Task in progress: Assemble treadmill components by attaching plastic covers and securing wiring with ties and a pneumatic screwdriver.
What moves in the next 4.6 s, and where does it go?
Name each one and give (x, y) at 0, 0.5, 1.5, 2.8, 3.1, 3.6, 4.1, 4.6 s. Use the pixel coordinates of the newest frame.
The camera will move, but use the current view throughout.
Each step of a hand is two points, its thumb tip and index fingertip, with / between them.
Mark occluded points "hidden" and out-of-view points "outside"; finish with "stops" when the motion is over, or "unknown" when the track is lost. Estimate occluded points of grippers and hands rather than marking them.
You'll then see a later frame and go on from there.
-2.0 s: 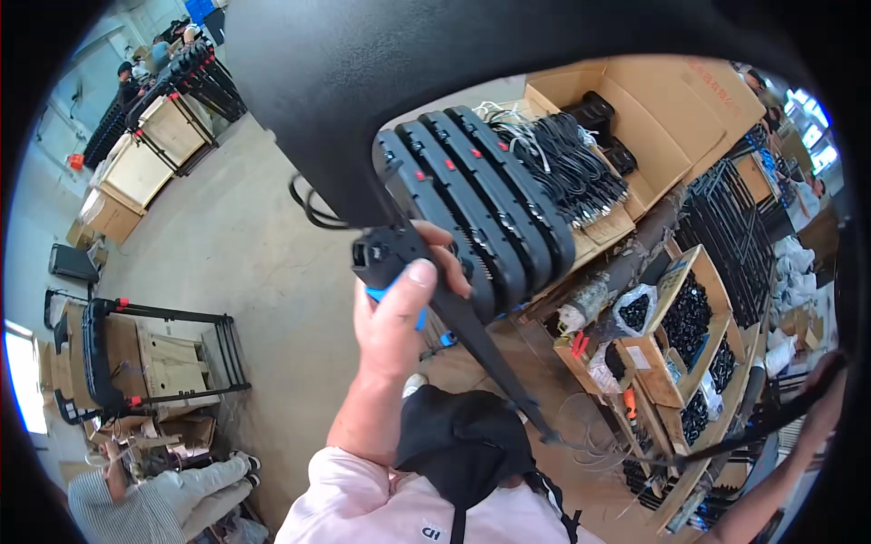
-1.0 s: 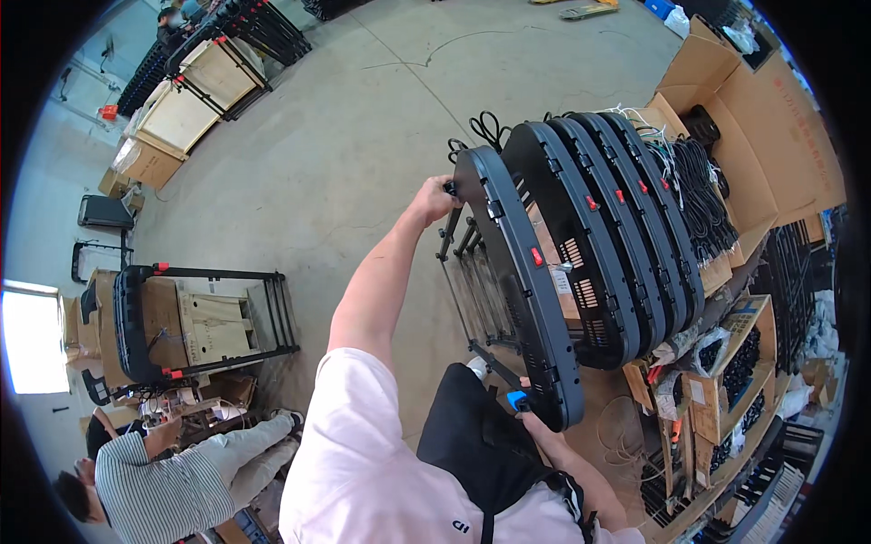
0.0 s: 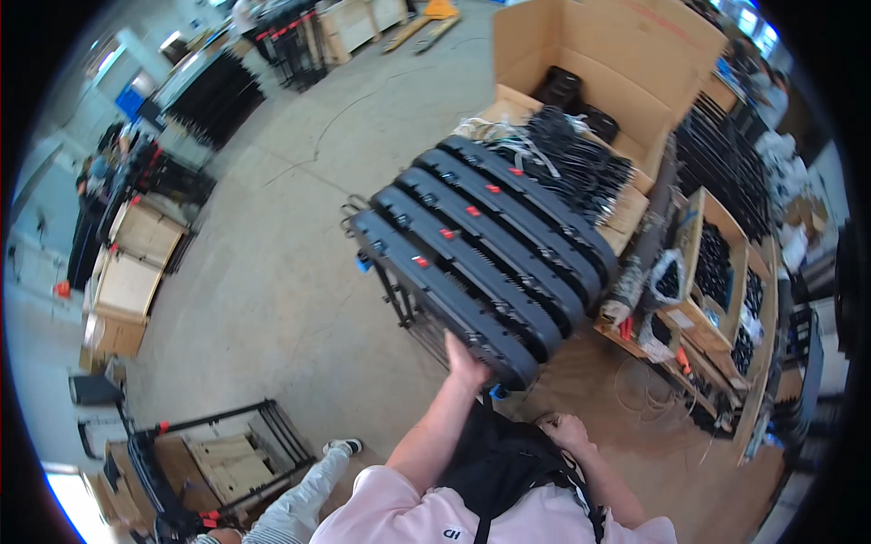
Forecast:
black treadmill frame with plastic console cover: (435, 296) (474, 333) stops
black U-shaped tube frame with blue clips: hidden (820, 376) (820, 376) (815, 411) hidden hidden (778, 470) (824, 307)
left hand: (441, 319)/(475, 313) (473, 404)/(464, 407) (621, 387)/(613, 385) (682, 424)/(674, 417) (773, 409)/(771, 406) (769, 491)/(763, 495) (764, 484)/(757, 485) (721, 315)/(715, 317)
right hand: (545, 426)/(548, 422) (576, 450)/(575, 448) (659, 503)/(653, 503) (803, 429)/(797, 434) (789, 468)/(783, 472) (701, 522)/(697, 516) (699, 496)/(697, 485) (762, 507)/(755, 504)

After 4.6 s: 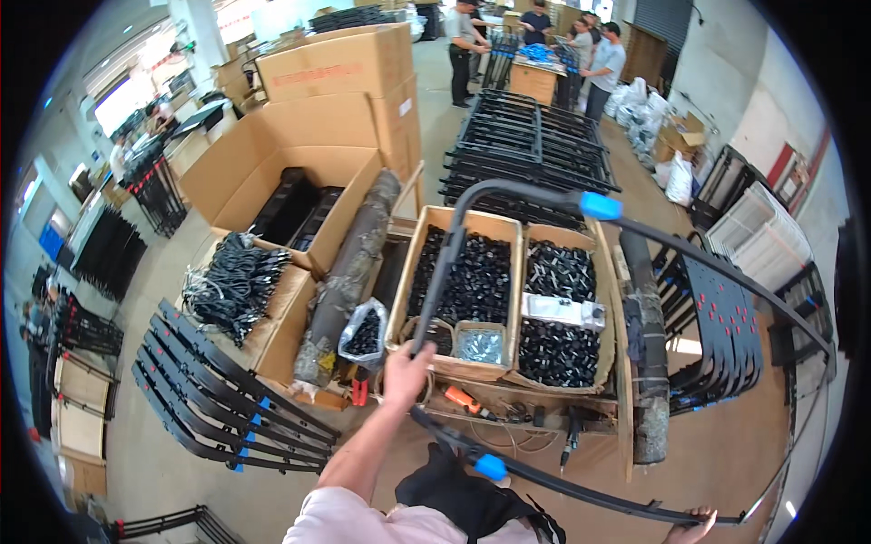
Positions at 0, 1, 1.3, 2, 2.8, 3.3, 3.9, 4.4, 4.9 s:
black U-shaped tube frame with blue clips: (653, 234) (527, 259) (525, 264) (553, 266) stops
black pneumatic screwdriver with air hose: (573, 428) (573, 428) (575, 431) (578, 435) (686, 440) (683, 440) (677, 439) (691, 438) (684, 283)
left hand: (434, 351)/(433, 355) (314, 341)/(306, 332) (309, 332)/(297, 321) (557, 388)/(561, 386) (706, 427)/(699, 434) (700, 427)/(695, 434) (694, 430)/(689, 435) (710, 426)/(703, 432) (699, 268)/(695, 279)
right hand: (716, 511)/(698, 515) (592, 441)/(593, 436) (564, 435)/(575, 434) (571, 451)/(580, 448) (680, 446)/(682, 451) (678, 449)/(680, 452) (668, 456)/(664, 460) (679, 451)/(679, 456) (680, 295)/(681, 301)

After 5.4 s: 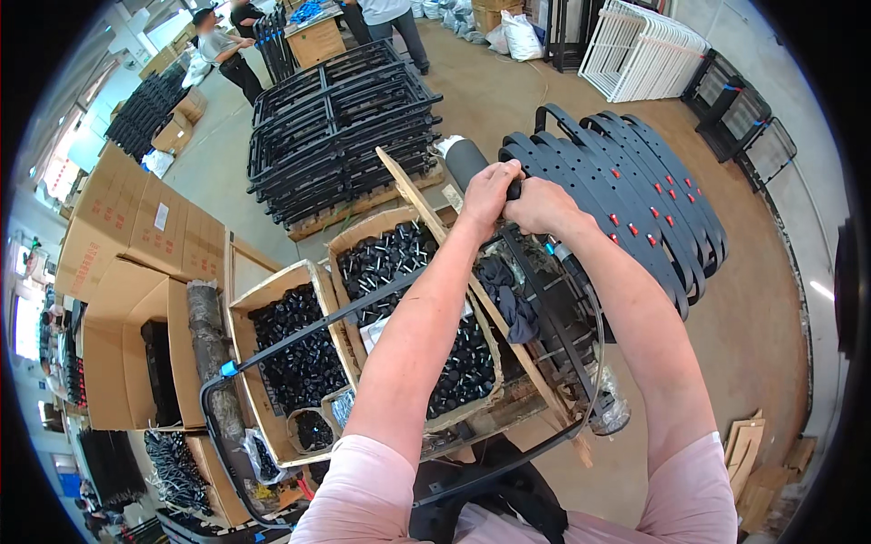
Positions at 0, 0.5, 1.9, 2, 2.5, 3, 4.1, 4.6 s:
black pneumatic screwdriver with air hose: (514, 190) (509, 198) (348, 271) (320, 281) (311, 288) (307, 292) (334, 342) (423, 511)
left hand: (513, 162)/(520, 178) (509, 173)/(516, 184) (339, 242)/(354, 249) (310, 254)/(326, 262) (298, 264)/(314, 269) (299, 269)/(312, 272) (318, 317)/(333, 319) (429, 508)/(437, 501)
right hand: (512, 215)/(521, 213) (509, 221)/(520, 219) (347, 295)/(370, 293) (322, 308)/(345, 302) (310, 311)/(333, 310) (305, 316)/(331, 312) (334, 370)/(357, 356) (422, 530)/(450, 525)

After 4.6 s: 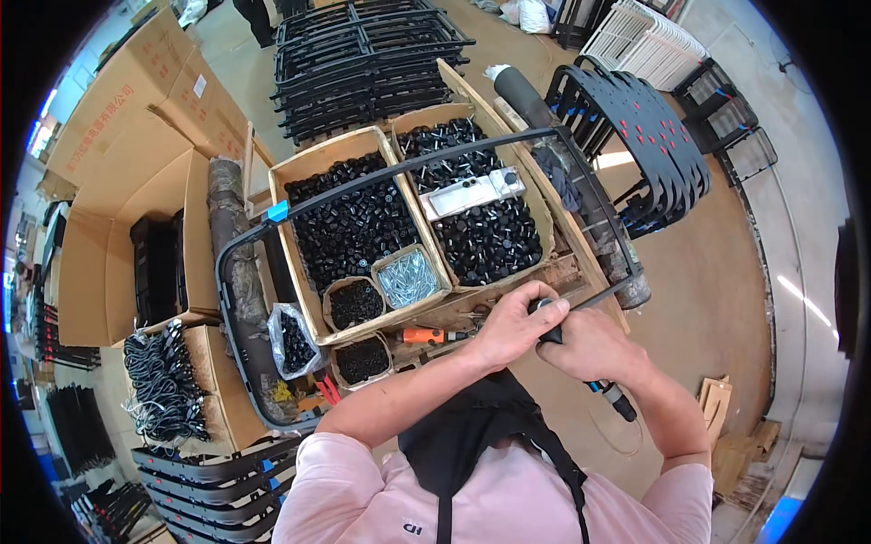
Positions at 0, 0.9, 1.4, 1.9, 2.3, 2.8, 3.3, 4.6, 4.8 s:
black pneumatic screwdriver with air hose: (547, 324) (524, 354) (520, 351) (526, 354) (503, 349) (341, 309) (316, 283) (310, 276) (309, 277)
left hand: (563, 306)/(562, 306) (531, 335)/(530, 334) (528, 336)/(526, 337) (536, 340)/(535, 339) (517, 348)/(503, 341) (325, 289)/(335, 301) (300, 262)/(302, 278) (301, 252)/(290, 265) (302, 252)/(290, 269)
right hand: (549, 346)/(567, 345) (534, 377)/(540, 365) (530, 376)/(538, 363) (536, 380)/(538, 367) (514, 383)/(508, 339) (362, 338)/(341, 299) (332, 302)/(315, 267) (328, 294)/(312, 263) (326, 296)/(311, 273)

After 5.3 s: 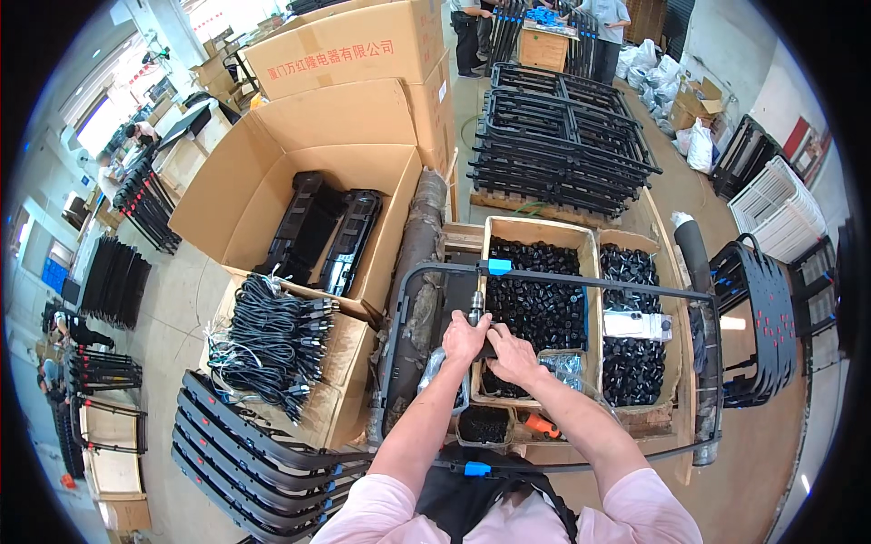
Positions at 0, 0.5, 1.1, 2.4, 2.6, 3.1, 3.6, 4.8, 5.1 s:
black pneumatic screwdriver with air hose: (483, 337) (497, 343) (501, 343) (501, 334) (503, 333) (503, 339) (503, 373) (452, 509) (457, 507)
left hand: (491, 317)/(462, 319) (503, 321)/(477, 326) (505, 321)/(481, 327) (508, 312)/(481, 312) (509, 313)/(482, 314) (510, 318)/(484, 319) (511, 353)/(491, 356) (455, 486)/(450, 490) (459, 487)/(453, 490)
right hand: (491, 362)/(490, 334) (502, 367)/(510, 335) (506, 367)/(515, 336) (508, 358)/(509, 325) (509, 359)/(508, 330) (510, 364)/(510, 336) (511, 404)/(515, 373) (459, 528)/(467, 501) (462, 525)/(472, 496)

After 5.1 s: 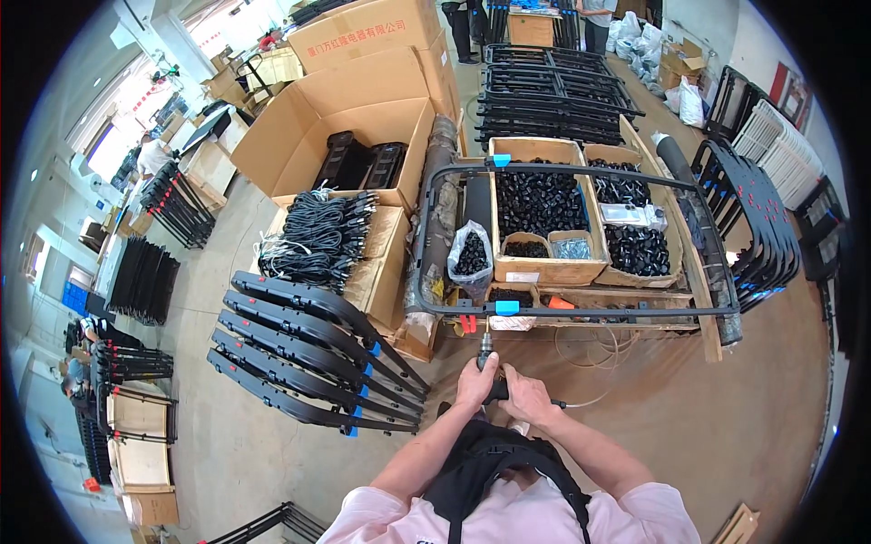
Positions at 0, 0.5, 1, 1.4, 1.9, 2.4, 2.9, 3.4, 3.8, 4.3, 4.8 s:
black pneumatic screwdriver with air hose: (494, 384) (496, 378) (494, 376) (492, 381) (500, 388) (508, 386) (510, 378) (510, 371) (505, 375) (513, 385) (528, 399)
left hand: (494, 355)/(489, 370) (495, 351)/(487, 363) (495, 349)/(482, 359) (492, 355)/(482, 367) (503, 362)/(493, 373) (509, 359)/(501, 371) (511, 354)/(496, 362) (513, 348)/(491, 355) (511, 348)/(493, 356) (517, 362)/(501, 369) (530, 385)/(518, 387)
right hand: (502, 404)/(508, 367) (502, 399)/(509, 358) (500, 398)/(500, 372) (499, 401)/(500, 380) (507, 410)/(511, 381) (514, 406)/(522, 374) (516, 401)/(523, 363) (514, 397)/(522, 356) (513, 397)/(514, 370) (519, 407)/(520, 380) (533, 420)/(542, 390)

